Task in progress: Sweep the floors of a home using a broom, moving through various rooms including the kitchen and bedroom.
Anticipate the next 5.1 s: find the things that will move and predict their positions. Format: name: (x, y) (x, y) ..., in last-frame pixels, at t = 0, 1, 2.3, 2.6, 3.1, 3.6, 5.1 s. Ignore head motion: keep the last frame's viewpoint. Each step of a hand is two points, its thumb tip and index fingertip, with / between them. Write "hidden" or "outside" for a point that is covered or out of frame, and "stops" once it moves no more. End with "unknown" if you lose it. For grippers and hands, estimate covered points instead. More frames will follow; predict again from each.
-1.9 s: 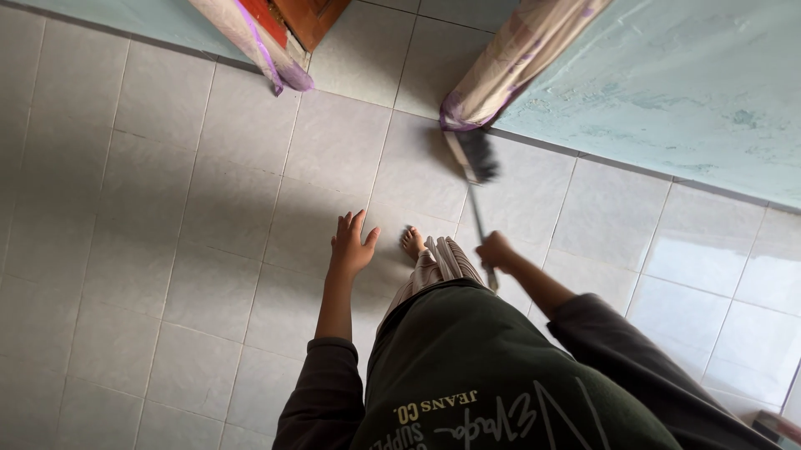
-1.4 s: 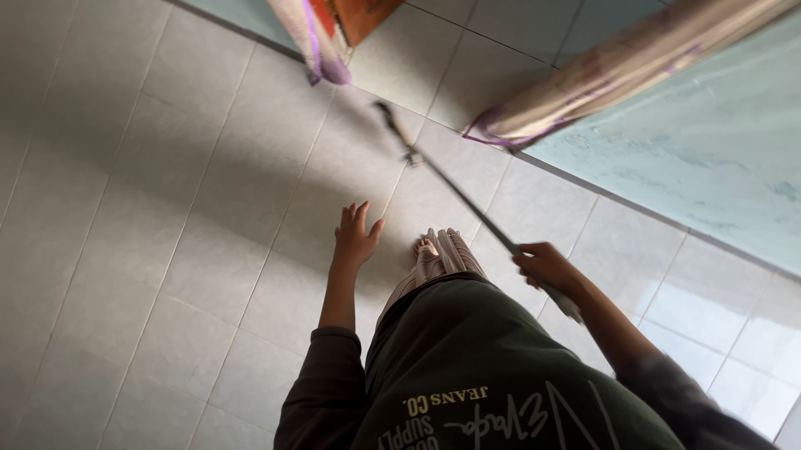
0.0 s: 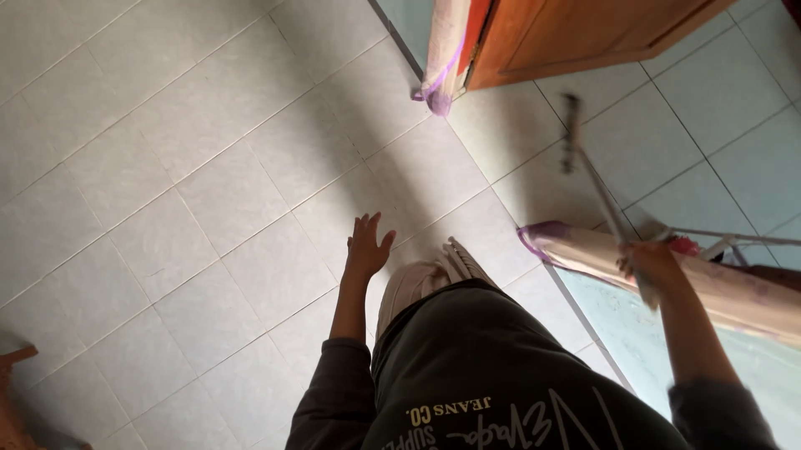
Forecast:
broom with pale blue handle: (607, 206) (481, 163) outside outside outside outside outside
left hand: (394, 230)/(377, 212) (423, 126)/(412, 107) (763, 40)/(770, 23) outside outside outside outside
right hand: (622, 244)/(617, 252) (520, 191)/(507, 187) outside outside outside outside outside

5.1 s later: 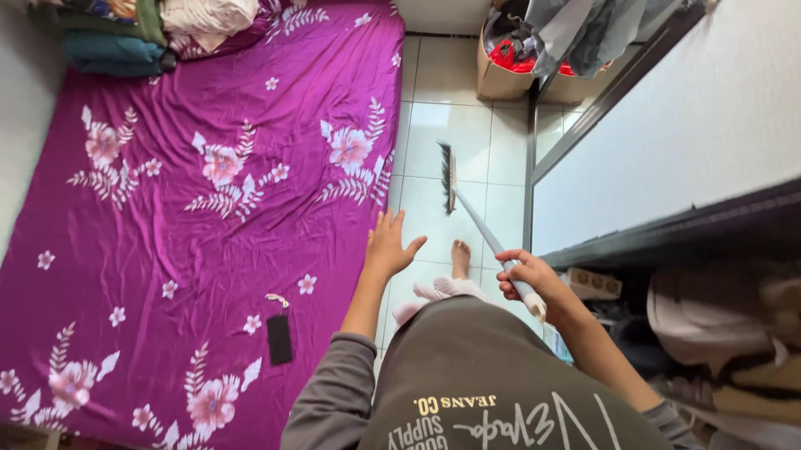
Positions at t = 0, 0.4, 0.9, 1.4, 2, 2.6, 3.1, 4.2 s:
broom with pale blue handle: (484, 231) (499, 125) (490, 64) outside outside outside outside outside
left hand: (425, 241)/(399, 211) (447, 145)/(422, 123) (447, 67)/(424, 53) outside outside outside outside outside/(398, 5)
right hand: (508, 274)/(499, 259) (526, 159)/(513, 151) (520, 83)/(513, 89) (507, 18)/(503, 20) outside outside outside outside

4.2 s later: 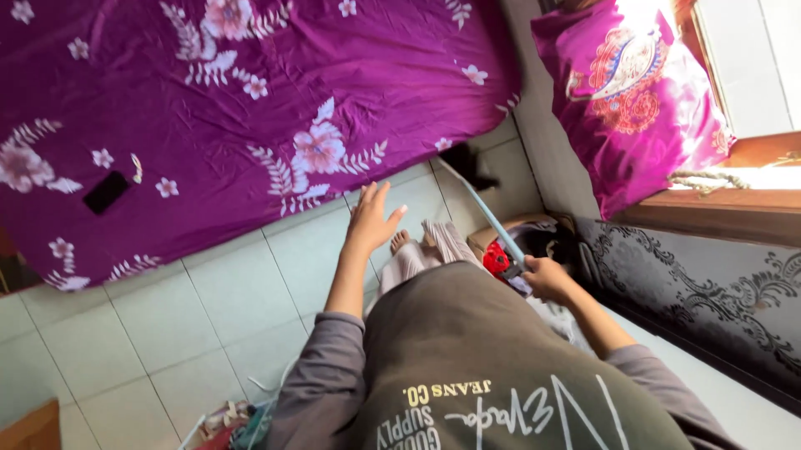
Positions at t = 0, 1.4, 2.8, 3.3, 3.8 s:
broom with pale blue handle: (493, 220) (526, 229) (380, 253) (292, 243) (325, 250)
left hand: (405, 212)/(385, 185) (344, 262)/(322, 243) (275, 307)/(251, 302) (254, 340)/(236, 351) (332, 337)/(334, 356)
right hand: (528, 277)/(522, 266) (544, 258)/(542, 259) (402, 248)/(403, 255) (330, 217)/(330, 220) (290, 187)/(301, 194)

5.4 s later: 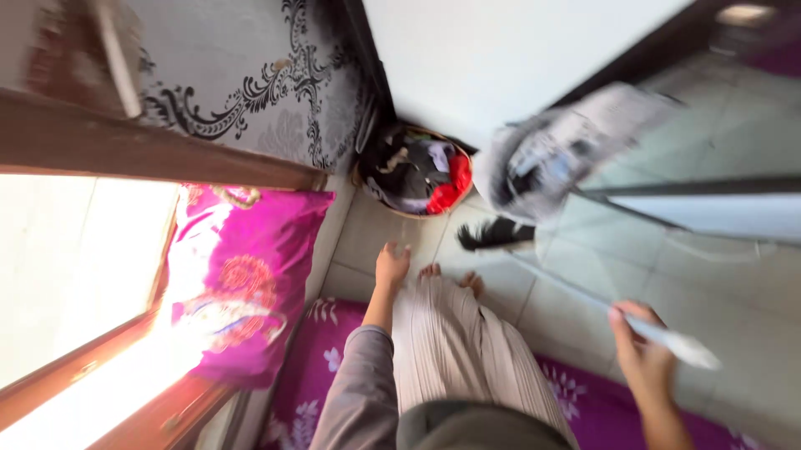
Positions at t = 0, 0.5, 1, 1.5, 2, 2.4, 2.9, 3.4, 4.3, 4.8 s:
broom with pale blue handle: (582, 296) (550, 278) (518, 260) (487, 242) (538, 319) (466, 322) (474, 298) (478, 302) (529, 347) (587, 336)
cardboard box of clothes: (416, 172) (419, 178) (419, 187) (402, 252) (376, 333) (342, 369) (342, 361) (343, 343) (352, 321) (380, 274)
left hand: (412, 246)/(397, 240) (400, 213)/(394, 213) (403, 227)/(397, 218) (403, 301)/(403, 300) (397, 402)/(402, 394) (384, 442)/(389, 434) (366, 442)/(371, 438) (353, 430)/(356, 425) (359, 399)/(371, 397) (380, 340)/(387, 341)

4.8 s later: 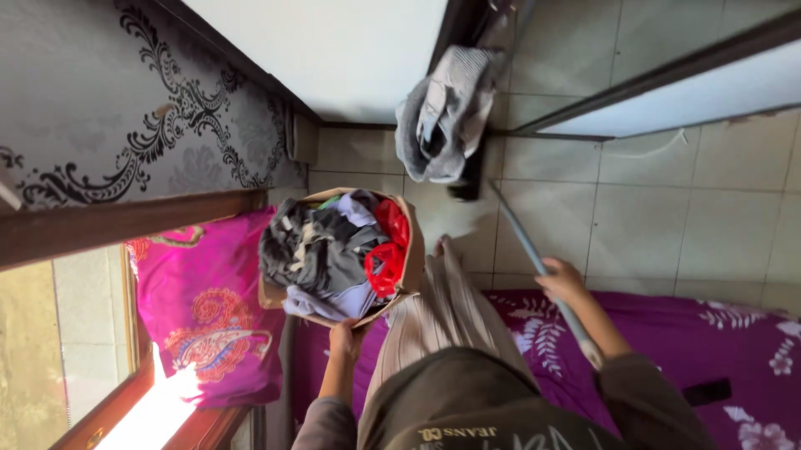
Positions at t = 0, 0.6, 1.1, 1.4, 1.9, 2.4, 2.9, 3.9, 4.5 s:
broom with pale blue handle: (532, 252) (528, 233) (529, 246) (505, 235) (503, 228) (522, 244) (527, 244) (505, 250) (588, 295)
cardboard box of clothes: (340, 256) (366, 179) (355, 163) (368, 167) stops
gray sweatshirt with blue print: (444, 115) (444, 115) (444, 115) (444, 115) (480, 101) (446, 98) (305, 149) (344, 153) (344, 153)
left hand: (355, 314)/(362, 313) (371, 222)/(372, 218) (351, 187)/(354, 192) (430, 134)/(377, 103) (508, 84)/(489, 49) (364, 13)/outside (310, 98)/(282, 85) (405, 181)/(394, 165) (503, 183)/(495, 167)
right hand: (534, 280)/(537, 264) (554, 255)/(549, 247) (559, 276)/(555, 266) (525, 264)/(522, 254) (527, 256)/(522, 248) (532, 255)/(528, 249) (543, 263)/(536, 254) (517, 274)/(516, 262) (591, 323)/(585, 312)

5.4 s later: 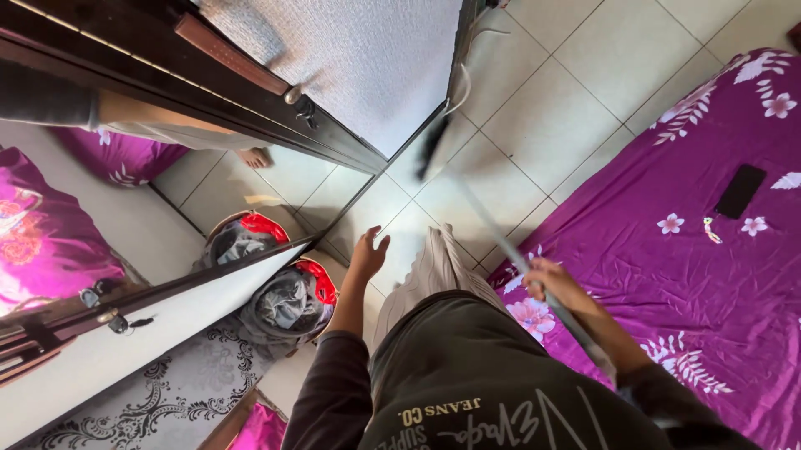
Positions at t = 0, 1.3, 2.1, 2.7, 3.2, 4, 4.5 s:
broom with pale blue handle: (511, 250) (436, 347) (399, 351) (503, 213) (457, 324) (589, 177) (572, 178)
left hand: (389, 236)/(380, 225) (497, 186)/(501, 172) (496, 242)/(512, 233) (501, 186)/(527, 170) (512, 176)/(529, 159) (548, 90)/(553, 72) (552, 97)/(544, 78)
right hand: (524, 274)/(520, 266) (408, 386)/(412, 384) (393, 358)/(390, 359) (483, 218)/(483, 218) (449, 341)/(444, 344) (569, 203)/(564, 206) (619, 207)/(600, 211)

